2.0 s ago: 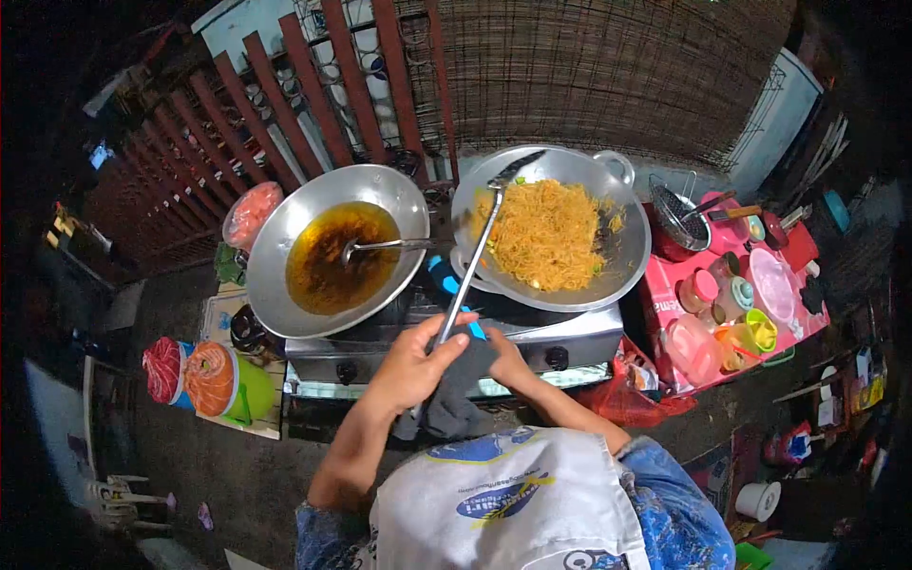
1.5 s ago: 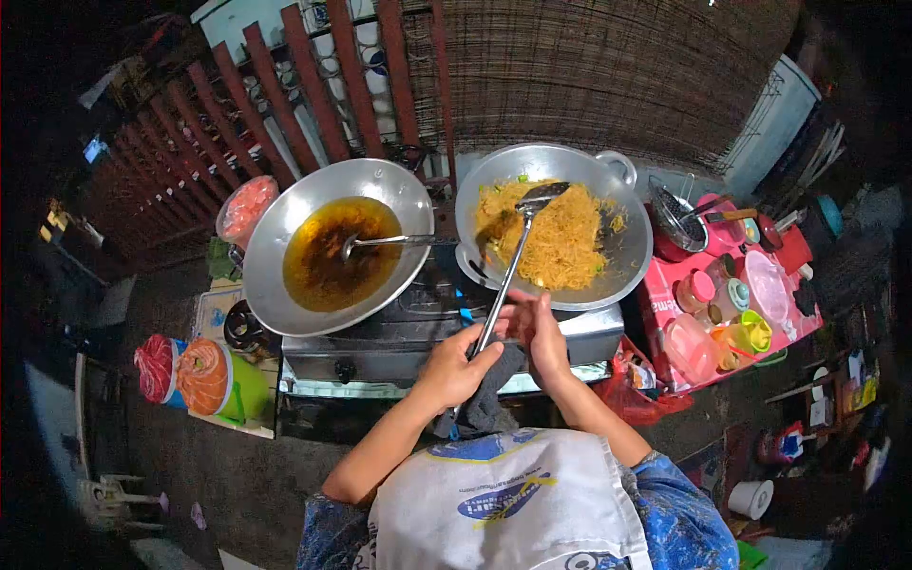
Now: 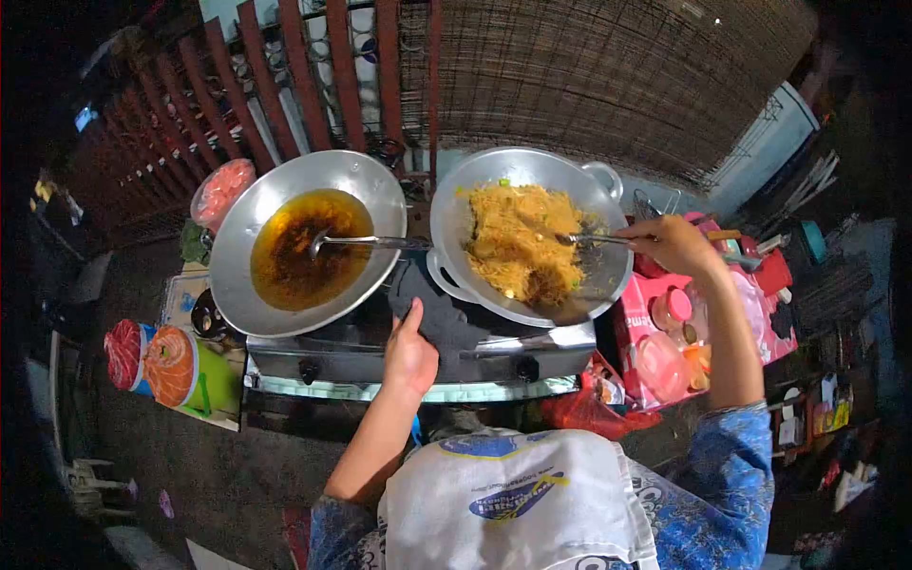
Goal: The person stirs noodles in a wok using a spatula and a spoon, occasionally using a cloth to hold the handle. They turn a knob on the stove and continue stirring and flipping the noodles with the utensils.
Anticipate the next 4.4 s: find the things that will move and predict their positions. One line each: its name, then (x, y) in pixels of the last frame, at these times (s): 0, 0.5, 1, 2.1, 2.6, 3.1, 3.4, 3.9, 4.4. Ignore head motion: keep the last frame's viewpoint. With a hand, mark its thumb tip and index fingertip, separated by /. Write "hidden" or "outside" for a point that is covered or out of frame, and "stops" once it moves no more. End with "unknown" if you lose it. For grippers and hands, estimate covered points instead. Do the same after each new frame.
long metal spatula: (613, 239) (580, 269) (613, 220) (580, 262) (611, 244) (630, 219) (631, 209) (618, 186) (654, 195)
dark gray cloth: (418, 296) (448, 294) (433, 289) (448, 284) stops
yellow fried noodles: (524, 242) (521, 229) (534, 234) (517, 230) (521, 226) (520, 223) (517, 227) (506, 228) (518, 238)
left hand: (418, 298)/(422, 285) (438, 282)/(433, 268) (427, 284)/(418, 277) (449, 278)/(437, 279) stops
right hand: (635, 245)/(623, 233) (570, 272)/(559, 259) (626, 223)/(614, 216) (576, 266)/(562, 256) (617, 252)/(597, 236) (633, 221)/(613, 209) (633, 210)/(618, 200) (615, 193)/(609, 187) (654, 199)/(649, 198)

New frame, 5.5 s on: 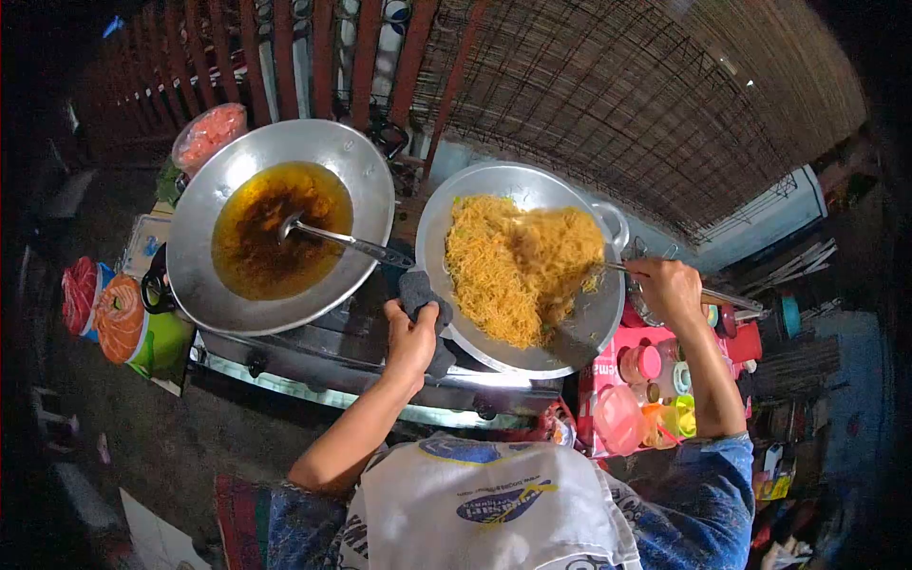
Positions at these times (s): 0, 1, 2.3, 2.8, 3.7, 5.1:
long metal spatula: (648, 275) (579, 247) (634, 197) (602, 217) (585, 193) (553, 191)
yellow fried noodles: (519, 268) (500, 272) (508, 272) (512, 266) (509, 277) (513, 276)
right hand: (635, 270)/(629, 261) (560, 250)/(553, 245) (634, 199)/(632, 196) (593, 221)/(589, 215) (573, 200)/(569, 199) (562, 196)/(550, 191)

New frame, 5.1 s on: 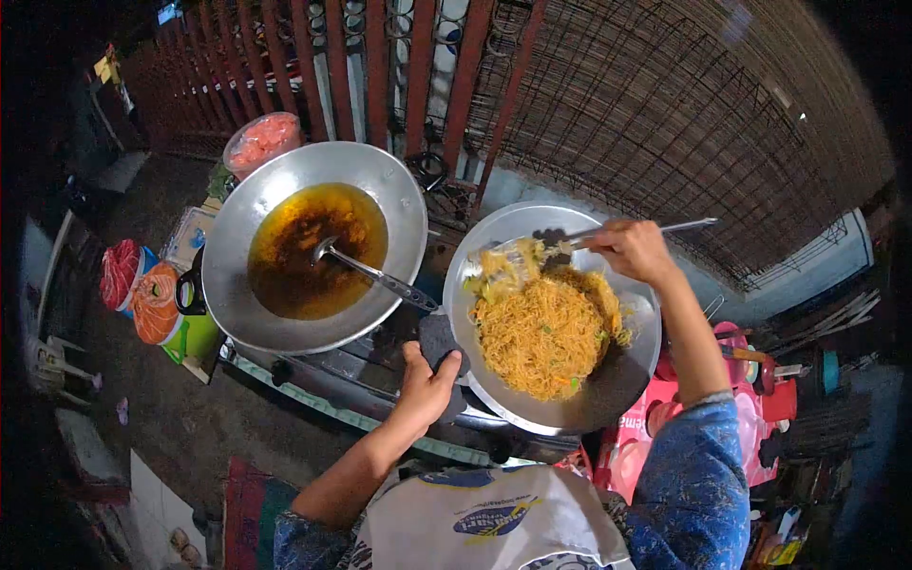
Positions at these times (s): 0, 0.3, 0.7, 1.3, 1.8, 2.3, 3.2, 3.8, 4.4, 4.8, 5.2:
long metal spatula: (593, 239) (633, 240) (630, 265) (699, 260) (648, 302) (680, 293) (673, 330) (651, 335) (677, 342) (715, 321) (689, 306)
right hand: (602, 246)/(589, 239) (624, 244)/(622, 243) (619, 273)/(613, 266) (700, 262)/(691, 261) (622, 307)/(617, 301) (676, 297)/(673, 288) (658, 326)/(655, 325) (627, 331)/(625, 321) (662, 342)/(660, 332) (698, 313)/(697, 305) (678, 306)/(671, 298)

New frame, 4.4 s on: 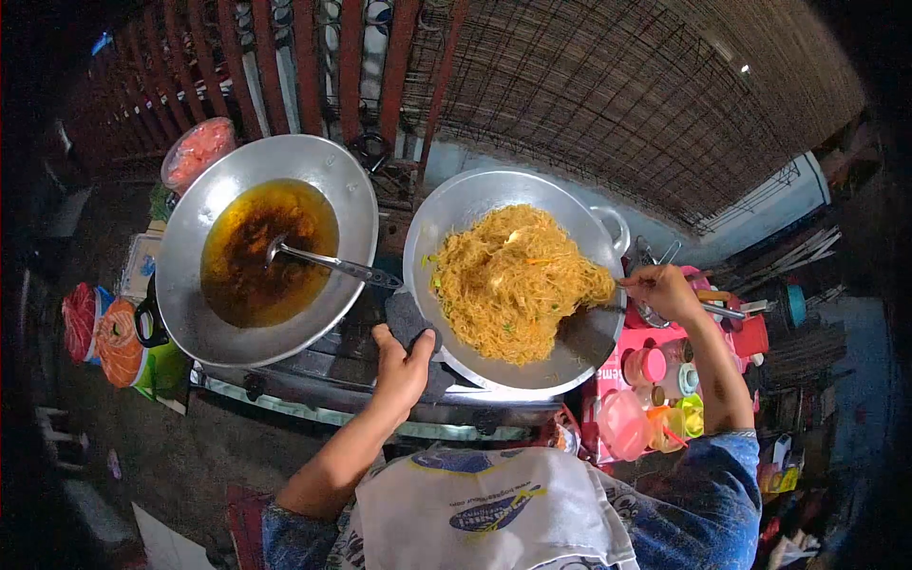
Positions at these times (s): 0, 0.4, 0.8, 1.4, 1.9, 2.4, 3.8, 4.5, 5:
long metal spatula: (644, 289) (680, 264) (654, 252) (578, 308) (623, 298) (661, 270) (630, 284) (634, 313) (602, 323)
yellow fried noodles: (513, 282) (510, 280) (498, 285) (500, 279) (507, 277) (512, 277) (504, 275) stops
right hand: (629, 290)/(625, 281) (662, 258)/(660, 251) (642, 253)/(634, 246) (556, 301)/(554, 296) (603, 295)/(602, 285) (644, 268)/(637, 258) (627, 278)/(617, 269) (617, 308)/(618, 301) (575, 308)/(576, 302)

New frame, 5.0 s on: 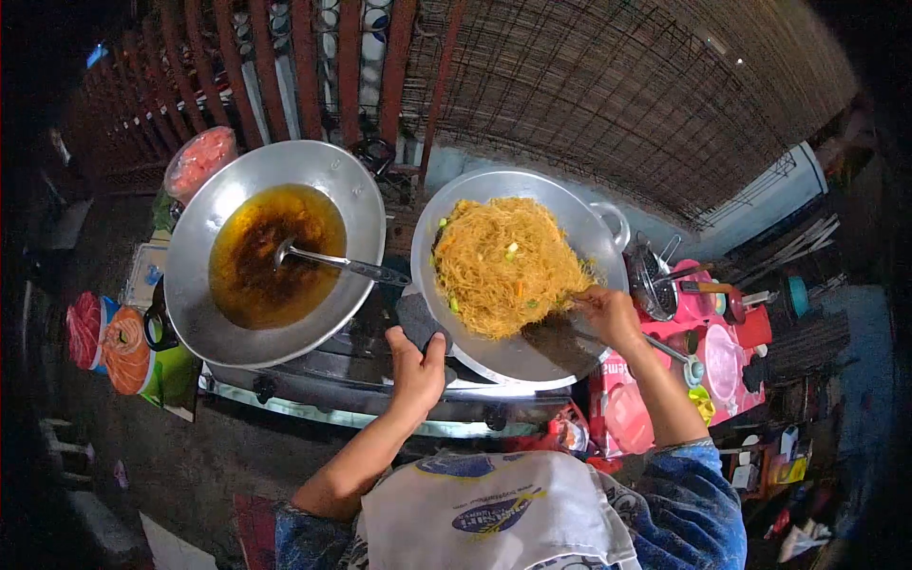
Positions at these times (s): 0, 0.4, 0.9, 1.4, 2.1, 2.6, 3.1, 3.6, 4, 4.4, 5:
long metal spatula: (606, 315) (643, 293) (639, 268) (646, 263) (680, 269) (614, 290) (669, 278) (670, 230) (585, 245) (639, 227) (654, 234)
yellow fried noodles: (506, 265) (513, 274) (510, 278) (511, 272) (518, 272) (507, 271) (531, 275) (519, 271) (506, 282) (525, 274) (523, 284)
left hand: (438, 331)/(412, 324) (438, 333)/(414, 325) (417, 339)/(396, 325) (430, 329)/(402, 316) (430, 329)/(407, 317) (428, 330)/(406, 319) (431, 330)/(411, 319) (431, 327)/(410, 316) (428, 327)/(393, 315) (425, 327)/(404, 319) (416, 331)/(405, 323)
right hand: (579, 302)/(580, 295) (626, 284)/(628, 276) (644, 276)/(632, 257) (642, 262)/(641, 253) (667, 267)/(669, 263) (587, 281)/(584, 271) (649, 274)/(643, 265) (658, 233)/(655, 226) (558, 249)/(555, 245) (618, 231)/(615, 225) (652, 230)/(639, 223)

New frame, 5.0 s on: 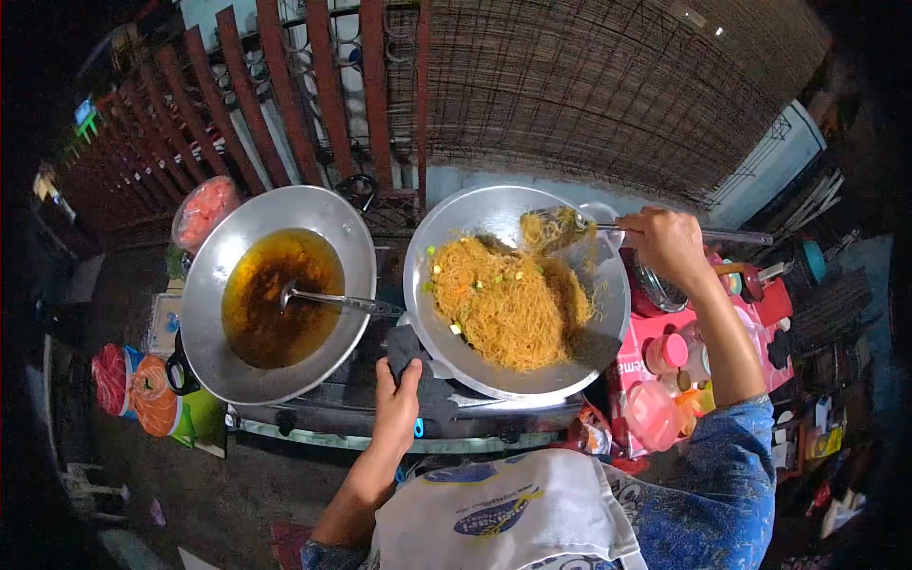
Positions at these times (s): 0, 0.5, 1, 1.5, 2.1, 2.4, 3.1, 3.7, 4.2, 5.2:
long metal spatula: (641, 229) (549, 231) (609, 197) (547, 230) (603, 252) (589, 275) (631, 325) (631, 325) (631, 325) (625, 305)
dark gray cloth: (415, 366) (416, 362) (419, 358) (419, 359) (406, 390) (390, 456) outside outside outside (362, 567)
black stove knob: (512, 432) (512, 432) (512, 432) (512, 432) (512, 432) (512, 432) (502, 440) (497, 444) (492, 451) (501, 491)
left hand: (412, 358)/(404, 350) (413, 355)/(396, 355) (418, 353)/(402, 351) (421, 352)/(409, 350) (395, 389)/(378, 388) (383, 472)/(355, 456) outside outside outside outside/(328, 554)
right hand: (636, 225)/(623, 221) (533, 247)/(531, 243) (596, 205)/(594, 196) (528, 244)/(525, 241) (618, 254)/(598, 238) (603, 279)/(589, 264) (505, 443)/(524, 431) (500, 433)/(521, 424) (500, 432)/(520, 425) (605, 287)/(606, 281)

